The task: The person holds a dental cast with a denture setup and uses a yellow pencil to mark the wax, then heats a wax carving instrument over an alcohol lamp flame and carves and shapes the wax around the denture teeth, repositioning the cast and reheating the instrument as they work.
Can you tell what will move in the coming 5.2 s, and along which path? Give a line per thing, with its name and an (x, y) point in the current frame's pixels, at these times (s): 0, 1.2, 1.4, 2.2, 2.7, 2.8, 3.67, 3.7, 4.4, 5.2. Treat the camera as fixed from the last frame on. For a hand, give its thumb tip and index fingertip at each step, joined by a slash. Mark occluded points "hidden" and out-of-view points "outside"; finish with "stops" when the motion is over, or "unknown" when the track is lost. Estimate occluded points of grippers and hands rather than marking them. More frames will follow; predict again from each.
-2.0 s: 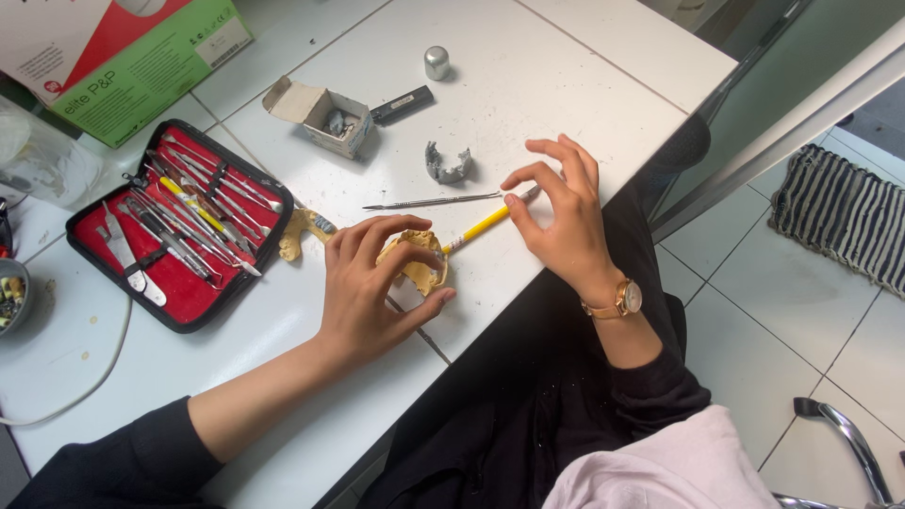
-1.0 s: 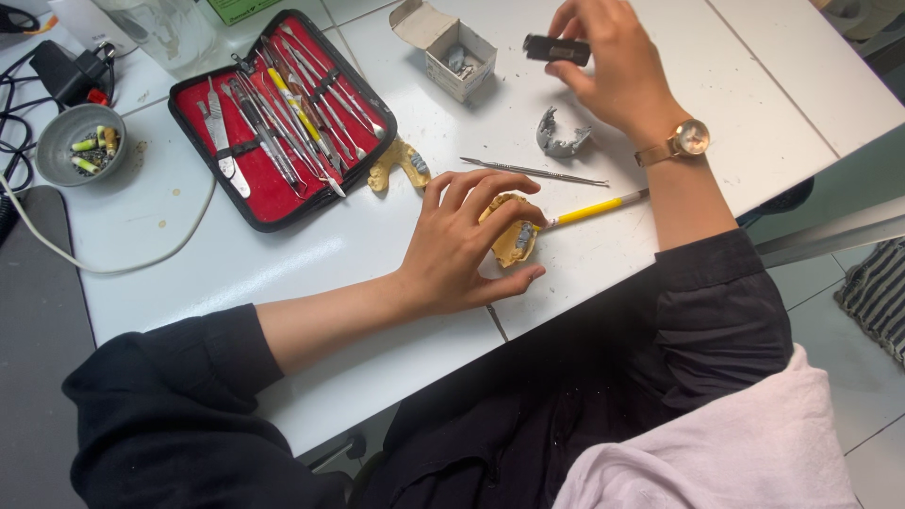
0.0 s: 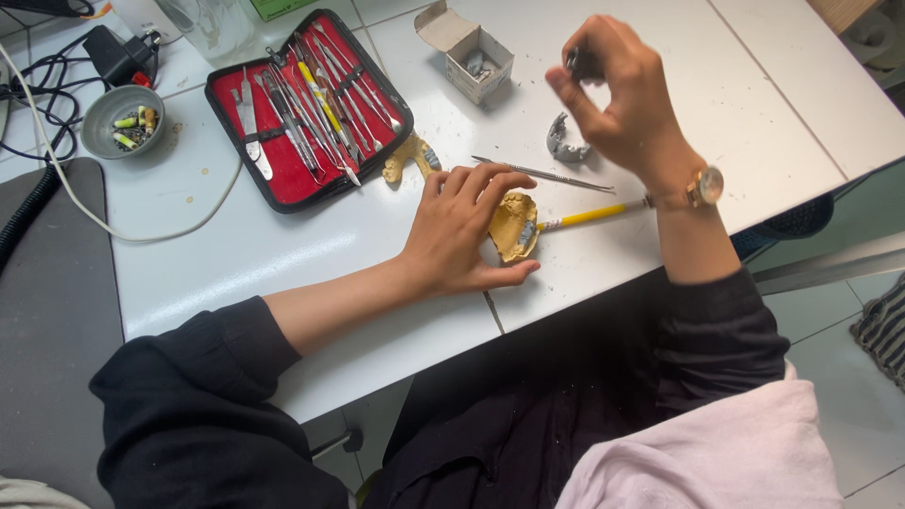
yellow full-palate dental cast: (513, 226) (521, 243) (518, 237) (511, 215) (521, 235) (516, 232) (520, 224) (520, 223) (515, 231) (516, 239)
yellow-handled carving knife: (594, 215) (610, 192) (678, 107) (618, 251) (648, 285) (635, 287) (639, 282) (640, 281) (626, 301) (643, 282)
black lighter: (581, 61) (542, 141) stops
left hand: (533, 265)/(526, 181) (531, 291)/(540, 207) (532, 291)/(536, 200) (534, 263)/(522, 176) (537, 290)/(534, 200) (533, 286)/(529, 199) (539, 279)/(536, 187) (539, 279)/(536, 187) (536, 287)/(528, 197) (537, 289)/(526, 203)
right hand: (545, 70)/(576, 64) (591, 208)/(596, 187) (655, 122)/(675, 106) (546, 228)/(573, 218) (581, 228)/(601, 249) (570, 240)/(596, 248) (568, 225)/(595, 257) (569, 225)/(595, 257) (555, 242)/(580, 275) (572, 231)/(598, 260)

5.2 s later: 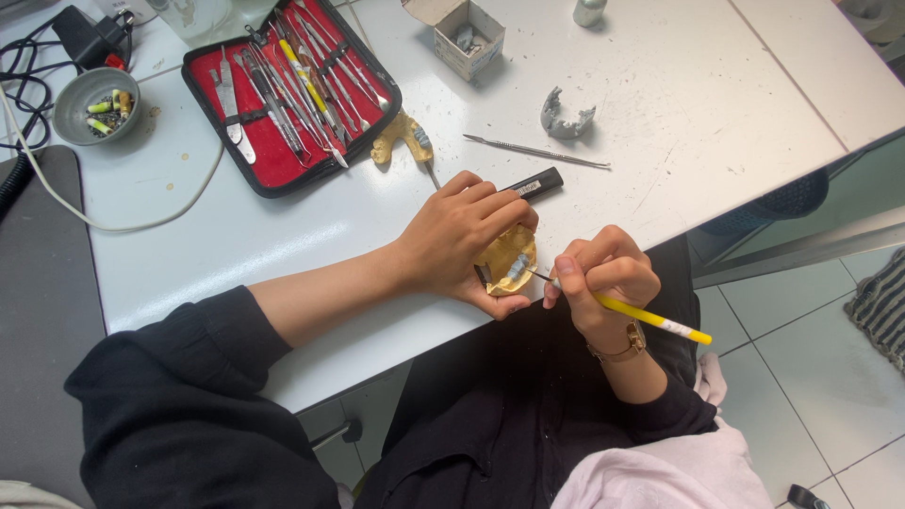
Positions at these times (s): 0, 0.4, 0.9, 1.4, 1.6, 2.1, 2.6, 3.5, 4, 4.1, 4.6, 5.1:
yellow full-palate dental cast: (508, 262) (506, 263) (505, 265) (505, 261) (505, 261) (504, 260) (508, 262) (522, 247) (521, 255) (518, 258) (507, 260) (508, 268)
yellow-handled carving knife: (622, 308) (617, 310) (614, 315) (620, 308) (616, 310) (608, 320) (611, 321) (614, 305) (643, 303) (639, 314) (612, 324) (604, 330)
left hand: (526, 309)/(518, 228) (524, 311)/(514, 230) (522, 311)/(514, 232) (520, 311)/(515, 228) (522, 309)/(517, 228) (520, 307)/(517, 229) (523, 308)/(523, 234) (528, 298)/(544, 218) (530, 300)/(554, 224) (528, 302)/(557, 231) (514, 292)/(548, 239) (518, 296)/(557, 242)
right hand: (560, 256)/(583, 284) (551, 258)/(576, 288) (548, 262)/(574, 294) (556, 258)/(579, 289) (553, 259)/(579, 291) (545, 267)/(570, 298) (541, 263)/(568, 295) (543, 247)/(573, 272) (569, 243)/(599, 283) (564, 253)/(597, 291) (539, 261)/(571, 296) (541, 264)/(571, 300)

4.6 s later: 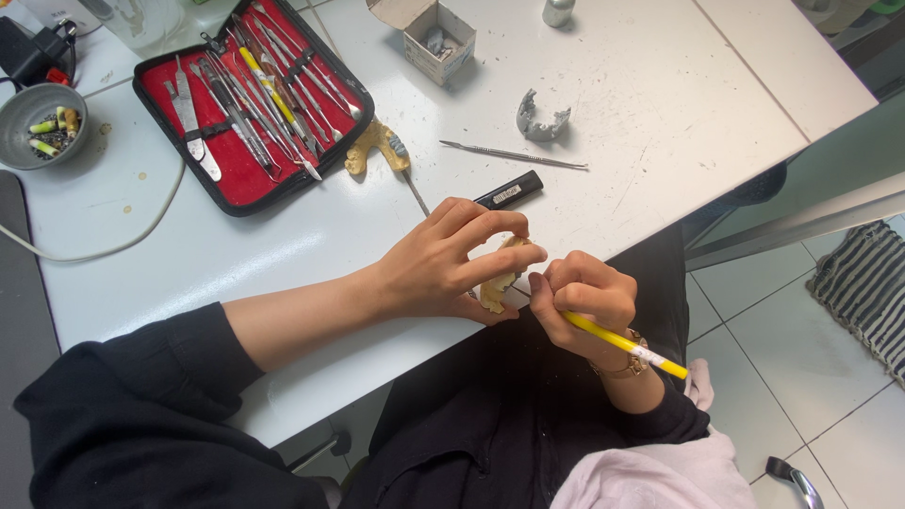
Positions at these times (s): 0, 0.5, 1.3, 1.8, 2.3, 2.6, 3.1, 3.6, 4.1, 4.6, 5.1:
yellow full-palate dental cast: (501, 277) (501, 284) (506, 290) (511, 291) (509, 291) (509, 291) (510, 290) (517, 264) (520, 261) (523, 263) (516, 274)
yellow-handled carving knife: (601, 332) (594, 337) (596, 324) (600, 321) (599, 323) (601, 322) (601, 322) (613, 318) (637, 287) (625, 311) (606, 307)
left hand: (508, 305)/(538, 257) (511, 308)/(546, 258) (519, 307)/(546, 264) (520, 307)/(545, 266) (522, 313)/(547, 267) (521, 318)/(550, 268) (524, 313)/(549, 268) (527, 305)/(529, 234) (528, 305)/(526, 222) (527, 297)/(553, 236) (528, 302)/(557, 246)
right hand: (530, 275)/(562, 307) (531, 277)/(562, 310) (533, 280)/(561, 307) (537, 278)/(562, 305) (535, 278)/(562, 306) (536, 277)/(563, 306) (535, 278)/(564, 307) (557, 272)/(573, 296) (619, 248)/(622, 253) (555, 262)/(581, 289) (537, 263)/(567, 291)

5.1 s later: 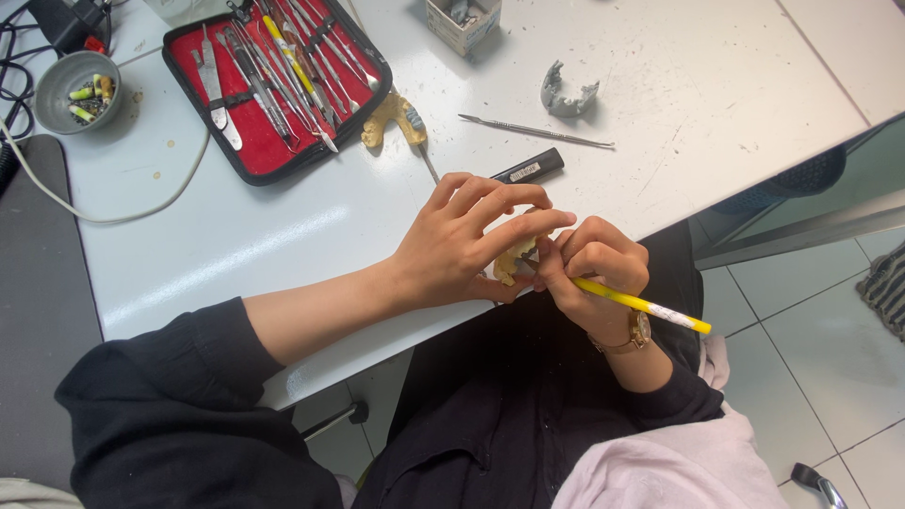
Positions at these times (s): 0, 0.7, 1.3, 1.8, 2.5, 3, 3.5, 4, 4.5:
yellow full-palate dental cast: (516, 254) (520, 261) (521, 266) (522, 231) (511, 219) (506, 217) (510, 215) (497, 215) (497, 215)
yellow-handled carving knife: (619, 297) (629, 301) (621, 307) (705, 203) (603, 219) (611, 217) stops
left hand: (530, 287)/(564, 222) (536, 294)/(569, 235) (535, 302)/(566, 236) (556, 282)/(547, 189) (544, 258)/(530, 179) (537, 253)/(519, 172) (538, 245)/(532, 174) (655, 368)/(761, 371) (757, 127)/outside
right hand: (542, 242)/(575, 276) (554, 249)/(581, 282) (545, 254)/(574, 287) (676, 238)/(675, 203) (616, 224)/(590, 190) (697, 63)/(662, 31) outside (836, 154)/(706, 70) outside

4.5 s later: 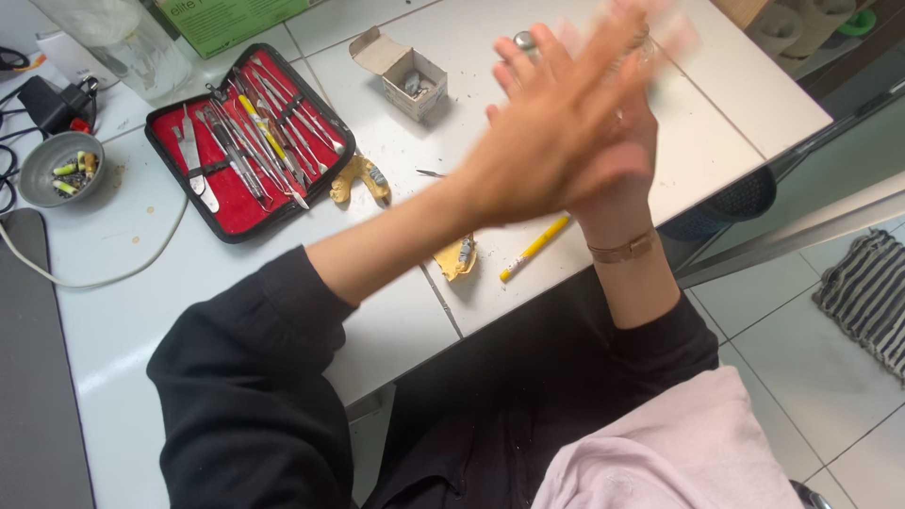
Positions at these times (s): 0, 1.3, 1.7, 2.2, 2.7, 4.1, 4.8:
black lighter: (471, 212) (471, 212) (471, 212) (471, 212) (471, 212) (441, 209) (436, 208)
glass alcohol lamp: (604, 60) (604, 60) (605, 59) (580, 106) (558, 130) (543, 145) (543, 145)
left hand: (629, 154)/(650, 46) (420, 169)/(439, 154) (428, 266)/(449, 204) (427, 269)/(445, 195) (423, 265)/(440, 188) (409, 282)/(430, 202) (409, 278)/(428, 206)
right hand: (645, 58)/(536, 27) (620, 50)/outside (573, 85)/(631, 14) (563, 151)/(609, 80) (540, 181)/(594, 112) (459, 221)/(455, 189) (456, 218)/(462, 194)

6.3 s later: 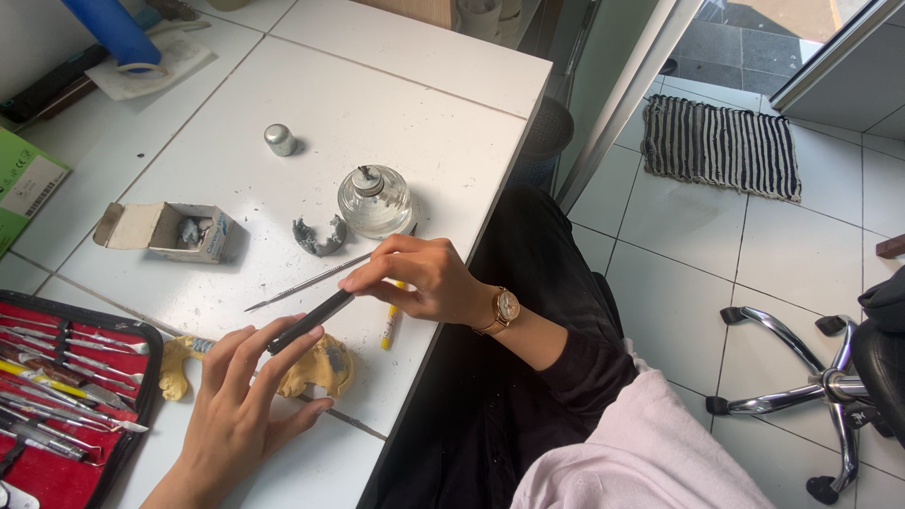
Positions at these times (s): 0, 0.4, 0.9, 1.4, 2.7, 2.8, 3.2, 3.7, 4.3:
yellow full-palate dental cast: (317, 368) (317, 368) (317, 368) (317, 368) (323, 345) stops
black lighter: (310, 321) (313, 328) (324, 334) (347, 298) (421, 193) (415, 161) (412, 147) stops
left hand: (327, 402)/(311, 333) (327, 403)/(312, 342) (336, 388)/(333, 339) (337, 366)/(310, 308) (358, 381)/(333, 296) (357, 380)/(334, 297) (363, 379)/(332, 287) (373, 280)/(333, 222) (353, 350)/(327, 271)
right hand: (358, 296)/(352, 285) (364, 307)/(393, 293) (349, 337)/(337, 307) (346, 319)/(345, 285) (401, 204)/(425, 193) (391, 172)/(424, 163) (387, 151)/(419, 155) (386, 138)/(414, 141) (383, 149)/(414, 149)

